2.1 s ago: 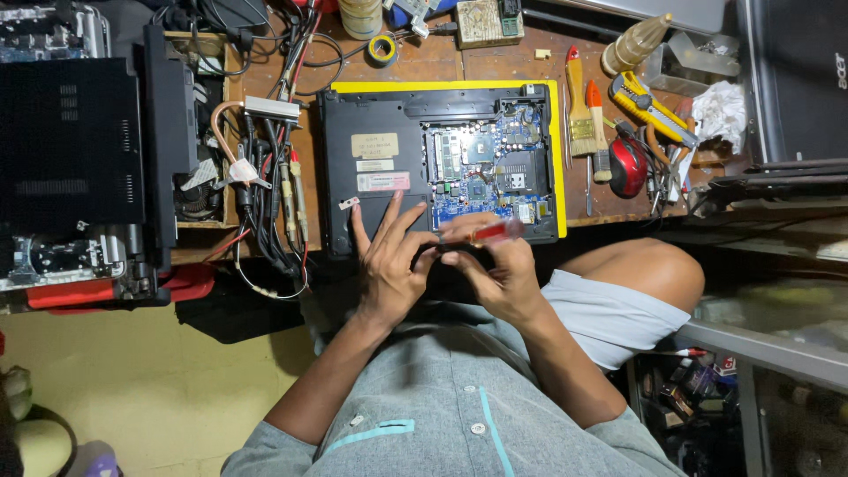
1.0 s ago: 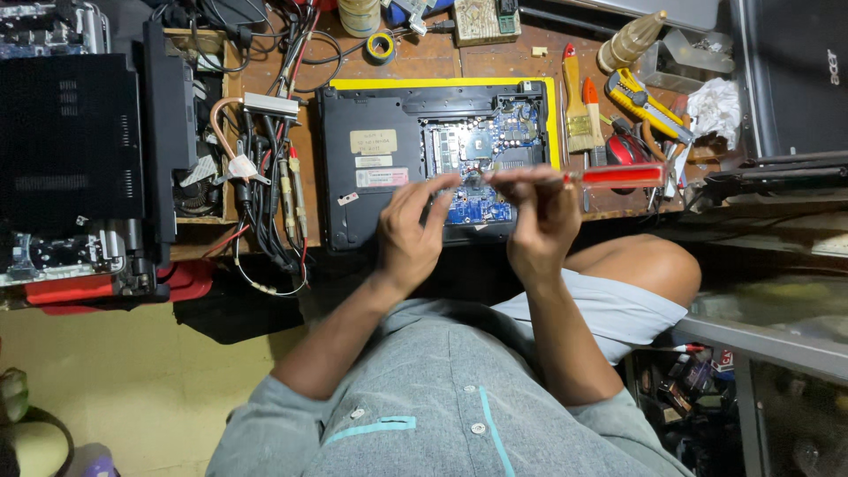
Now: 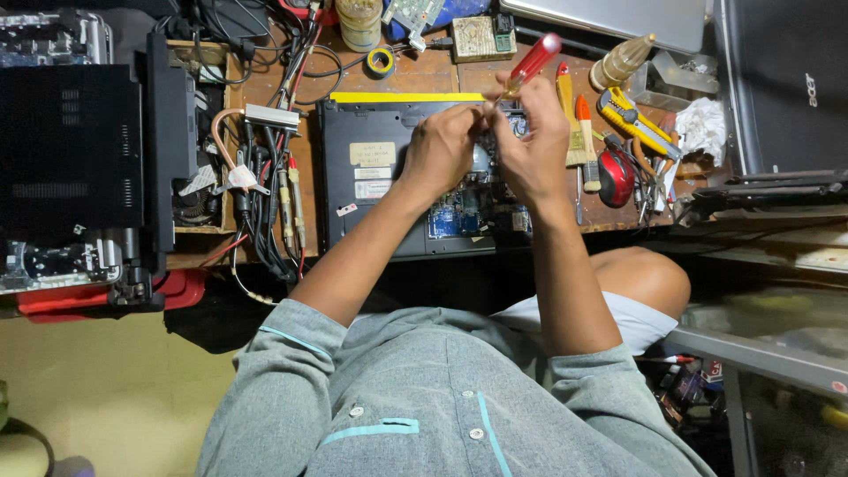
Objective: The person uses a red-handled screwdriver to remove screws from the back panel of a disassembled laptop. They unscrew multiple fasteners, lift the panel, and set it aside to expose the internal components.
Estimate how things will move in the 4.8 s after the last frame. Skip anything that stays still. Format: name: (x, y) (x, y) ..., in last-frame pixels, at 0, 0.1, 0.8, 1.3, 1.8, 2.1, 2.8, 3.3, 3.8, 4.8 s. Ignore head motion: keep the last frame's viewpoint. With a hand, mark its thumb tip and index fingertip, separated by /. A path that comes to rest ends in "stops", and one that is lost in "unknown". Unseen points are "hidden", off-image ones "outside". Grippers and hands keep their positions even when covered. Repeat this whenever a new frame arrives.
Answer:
red-handled screwdriver: (517, 80) (513, 76) (516, 65) (521, 76) (517, 86) (529, 78) (510, 92) (513, 82) (523, 88) (568, 128)
left hand: (463, 127)/(478, 135) (477, 119)/(482, 130) (489, 119)/(492, 105) (492, 120)/(486, 120) (489, 121)/(483, 124) (481, 128)/(485, 129) (479, 123)/(475, 130) (487, 122)/(488, 118) (489, 137)/(474, 116) (454, 149)/(466, 151)
right hand: (492, 104)/(488, 91) (494, 80)/(494, 66) (549, 34)/(546, 25) (548, 71)/(524, 59) (487, 90)/(492, 68) (494, 94)/(489, 66) (480, 104)/(480, 81) (486, 106)/(472, 99) (491, 106)/(484, 86) (517, 137)/(504, 114)

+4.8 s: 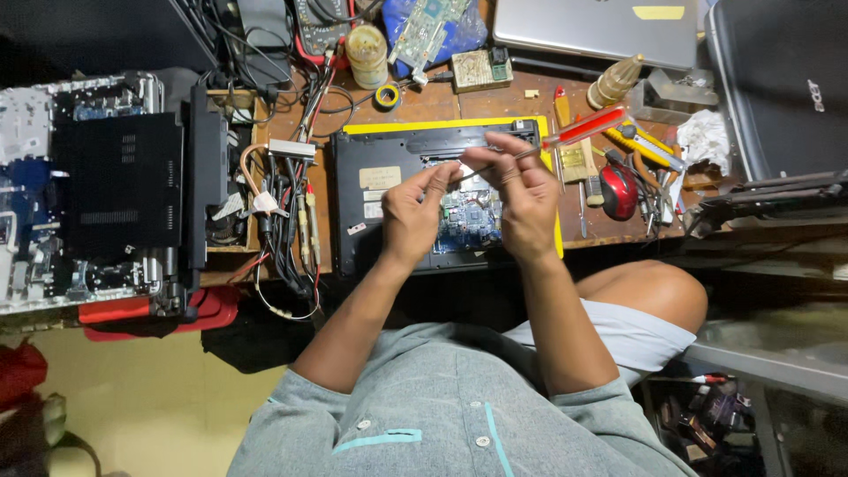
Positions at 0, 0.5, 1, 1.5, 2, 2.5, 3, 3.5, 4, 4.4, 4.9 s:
red-handled screwdriver: (550, 142) (546, 162) (543, 162) (514, 187) (478, 208) (495, 197) (504, 207) (503, 205) (524, 203) (547, 195) (566, 187)
black laptop with exposed blue motherboard: (443, 199) (443, 199) (443, 199) (443, 199) (443, 199) (443, 199) (443, 199) (443, 199) (443, 199) (453, 196) (460, 195)
left hand: (447, 166)/(460, 169) (352, 200)/(352, 180) (342, 203)/(336, 182) (344, 201)/(338, 183) (345, 203)/(336, 183) (335, 197)/(325, 179) (335, 196)/(332, 188) (342, 196)/(336, 193) (343, 197)/(336, 193) (358, 200)/(353, 197) (363, 200)/(356, 194)
right hand: (502, 152)/(491, 133) (526, 176)/(511, 167) (518, 175)/(507, 165) (482, 180)/(466, 180) (451, 198)/(441, 195) (464, 192)/(444, 188) (476, 198)/(457, 199) (474, 196)/(456, 200) (497, 194)/(477, 194) (522, 186)/(502, 186) (536, 180)/(516, 184)

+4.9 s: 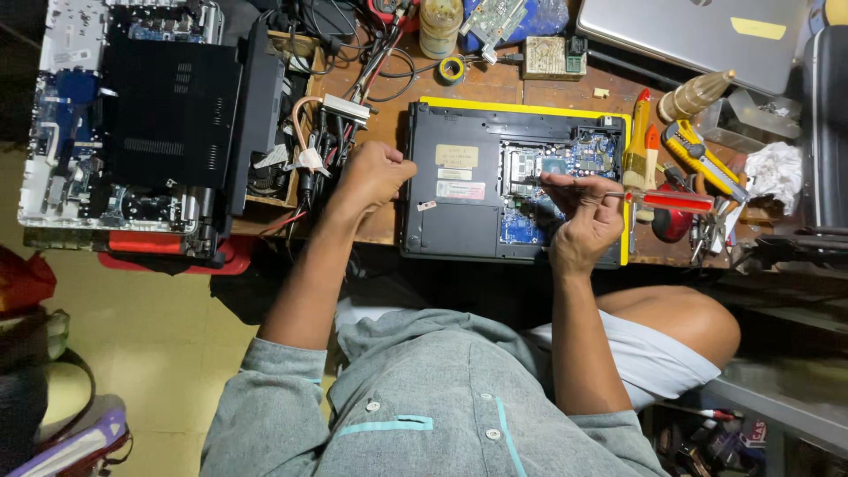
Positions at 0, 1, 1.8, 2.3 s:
red-handled screwdriver: (636, 196) (615, 129) (416, 86) (416, 86)
left hand: (408, 172)/(400, 165) (368, 155)/(367, 156) stops
right hand: (602, 183)/(577, 183) (605, 157)/(572, 154) (426, 88)/(457, 113) (419, 83)/(454, 110)

